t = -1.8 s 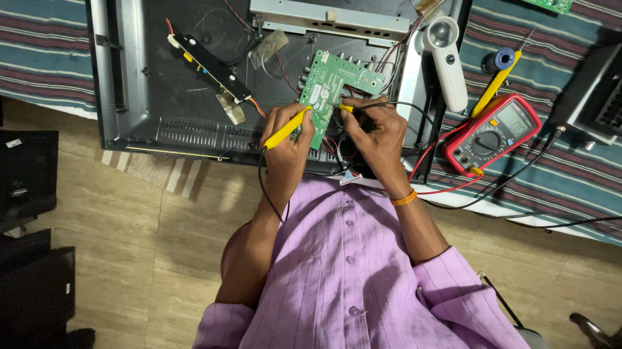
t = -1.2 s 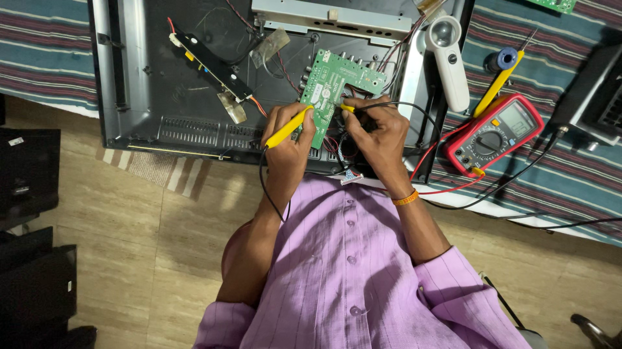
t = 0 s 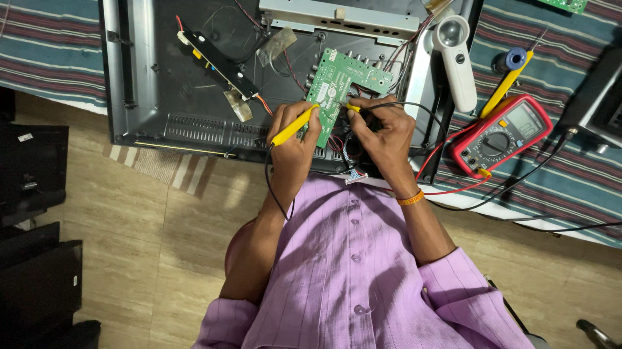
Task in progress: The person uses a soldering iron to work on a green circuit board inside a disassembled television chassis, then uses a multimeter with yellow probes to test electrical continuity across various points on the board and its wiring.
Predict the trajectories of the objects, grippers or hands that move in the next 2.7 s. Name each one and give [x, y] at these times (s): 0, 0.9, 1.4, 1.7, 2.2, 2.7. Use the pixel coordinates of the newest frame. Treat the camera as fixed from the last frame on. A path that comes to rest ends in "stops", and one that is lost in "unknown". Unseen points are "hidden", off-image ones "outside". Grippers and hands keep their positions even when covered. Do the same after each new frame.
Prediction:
yellow multimeter probe: [294, 125] [302, 115] stops

